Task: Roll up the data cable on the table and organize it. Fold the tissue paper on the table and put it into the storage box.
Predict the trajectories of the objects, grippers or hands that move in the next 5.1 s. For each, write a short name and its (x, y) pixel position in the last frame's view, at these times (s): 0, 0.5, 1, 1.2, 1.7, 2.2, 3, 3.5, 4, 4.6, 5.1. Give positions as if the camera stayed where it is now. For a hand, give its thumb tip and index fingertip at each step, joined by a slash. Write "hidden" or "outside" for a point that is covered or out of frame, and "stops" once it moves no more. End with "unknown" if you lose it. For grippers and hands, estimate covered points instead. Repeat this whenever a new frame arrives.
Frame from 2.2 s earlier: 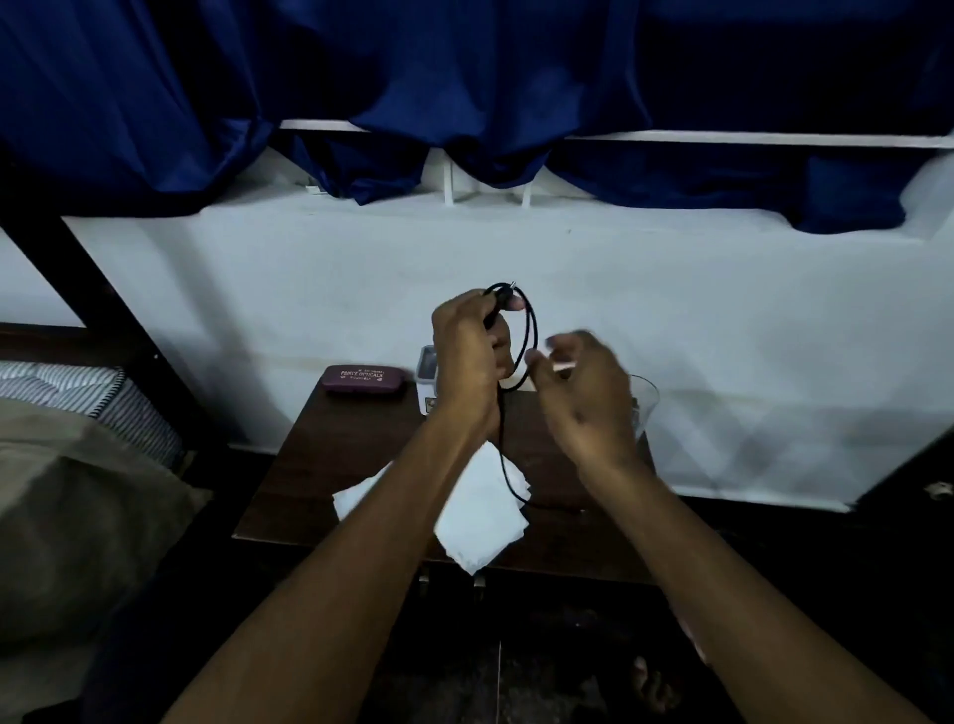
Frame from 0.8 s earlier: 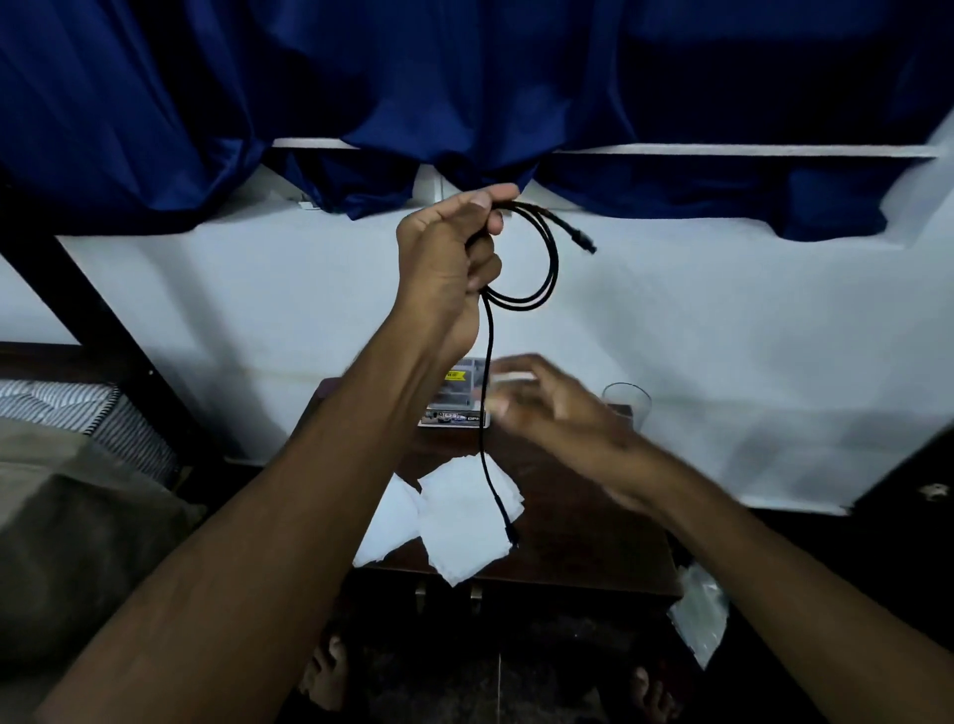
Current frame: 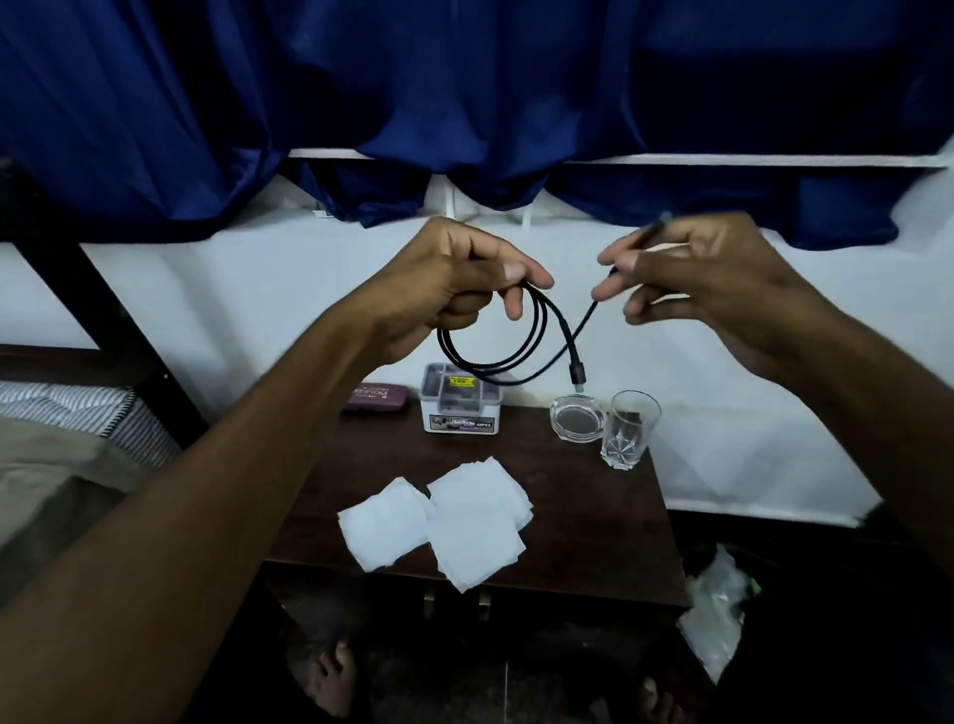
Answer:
black data cable: (499, 334) (534, 365) (546, 330) (566, 323) (534, 371) (547, 417) (523, 410) (523, 412) stops
left hand: (509, 270)/(531, 278) (544, 303)/(542, 317) (511, 278)/(528, 276) (510, 279)/(511, 260) (511, 355)/(529, 359) (528, 417)/(531, 422) (513, 413)/(509, 424) (514, 418)/(522, 432) (511, 426)/(507, 438) (490, 423)/(496, 425) (368, 510)/(350, 495)
right hand: (624, 262)/(613, 268) (540, 271)/(542, 277) (577, 280)/(542, 268) (588, 287)/(559, 299) (547, 351)/(551, 369) (553, 390)/(554, 405) (521, 391)/(517, 385) (534, 397)/(519, 385) (555, 449)/(543, 435) (558, 441)/(544, 434) (500, 516)/(496, 506)

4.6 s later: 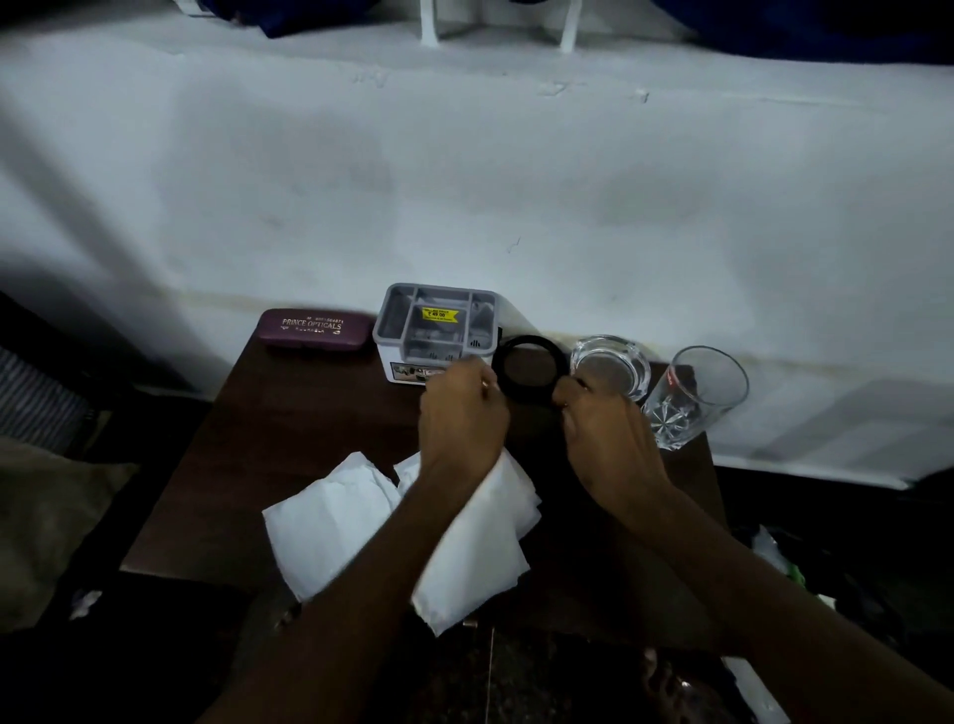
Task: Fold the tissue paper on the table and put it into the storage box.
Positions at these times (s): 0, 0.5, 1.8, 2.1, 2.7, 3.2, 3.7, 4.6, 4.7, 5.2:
white tissue bunch: (477, 545) (477, 545) (493, 522) (424, 493) (375, 507) (511, 366) (504, 315) (476, 326) stops
white tissue bunch: hidden hidden hidden (444, 524) (444, 524) (444, 524) (444, 524) (462, 516) (467, 493) (483, 483)
small white tissue stack: (328, 521) (328, 521) (334, 531) (324, 544) (279, 538) (313, 520) (300, 531) stops
left hand: (485, 389)/(495, 389) (303, 514)/(279, 488) (321, 535)/(314, 530) (318, 542)/(320, 531) (307, 532)/(330, 491) (308, 483)/(296, 504) (362, 397)/(346, 409) (452, 479)/(442, 467) (462, 468)/(447, 457) (456, 454)/(451, 411)
right hand: (582, 415)/(563, 403) (495, 535)/(491, 521) (507, 557)/(519, 539) (427, 512)/(421, 479) (385, 510)/(384, 496) (531, 358)/(502, 357) (504, 285)/(502, 292) (515, 455)/(514, 423) (514, 489)/(519, 438) (513, 450)/(512, 439)

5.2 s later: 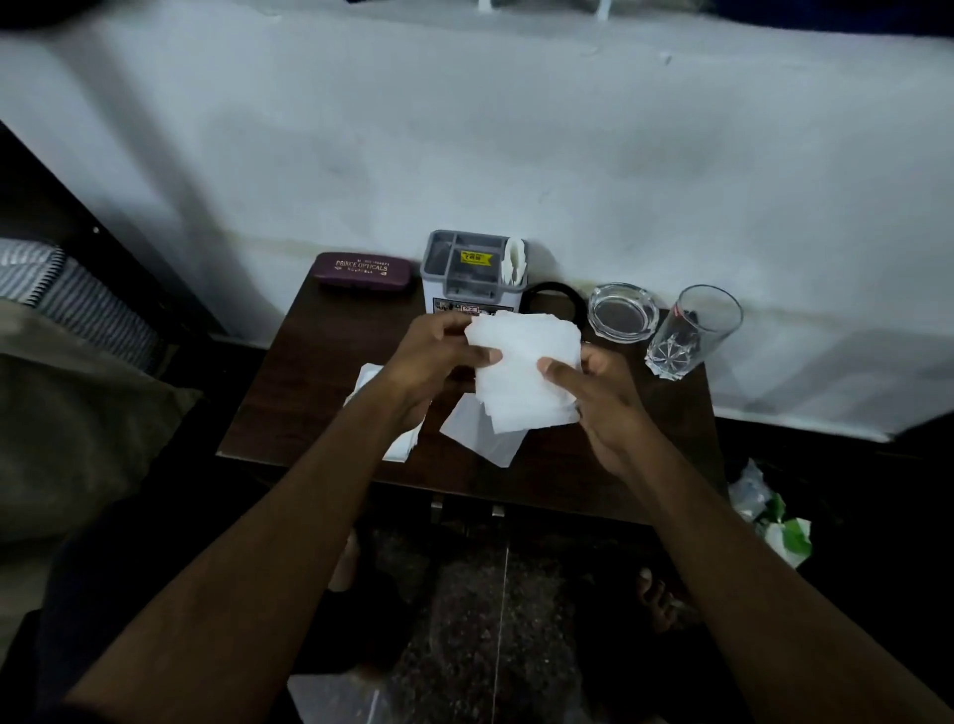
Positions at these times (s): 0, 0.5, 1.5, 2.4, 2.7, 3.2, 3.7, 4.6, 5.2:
white tissue bunch: (525, 370) (509, 346) (472, 213) (467, 239) (473, 221) stops
thin white tissue sheet: (484, 431) (484, 431) (484, 431) (484, 431) (484, 431) (478, 417) (423, 349) (440, 303) (439, 294)
small white tissue stack: (383, 413) (383, 413) (383, 413) (383, 413) (383, 413) (403, 391) (419, 387) (441, 322) (439, 295)
left hand: (496, 362)/(490, 331) (457, 338)/(482, 320) (410, 304)/(427, 288) (405, 354)/(383, 329) (385, 409)/(326, 381) (400, 384)/(385, 390) (395, 360)/(413, 349) (427, 329)/(409, 289) (401, 307)/(418, 288)
right hand: (542, 363)/(541, 355) (555, 345)/(534, 329) (499, 198)/(475, 201) (496, 229)/(470, 214) (495, 360)/(503, 346) (508, 398)/(508, 395) (441, 359)/(432, 325) (458, 315)/(459, 257) (455, 255)/(448, 279)

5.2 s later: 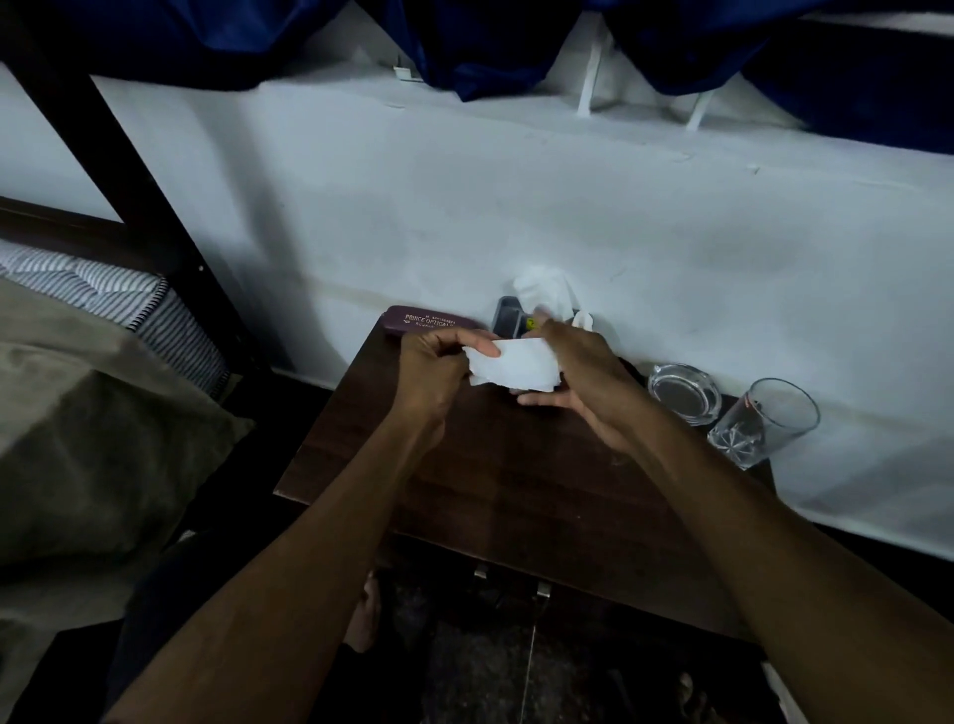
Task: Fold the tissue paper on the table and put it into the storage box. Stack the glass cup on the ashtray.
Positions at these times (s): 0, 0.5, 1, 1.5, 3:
thin white tissue sheet: (514, 363) (518, 308) (513, 312) stops
small white tissue stack: (514, 364) (517, 308) (513, 312) stops
clear glass cup: (763, 422) (763, 422) (763, 422) (763, 422) (708, 360)
left hand: (474, 370)/(493, 354) (458, 362)/(468, 342) (454, 347)/(469, 331) (520, 371)/(523, 348) (717, 373)/(707, 345)
right hand: (533, 328)/(521, 348) (542, 297)/(523, 285) (513, 314)/(510, 287) (808, 365)/(805, 338) (699, 369)/(719, 355)

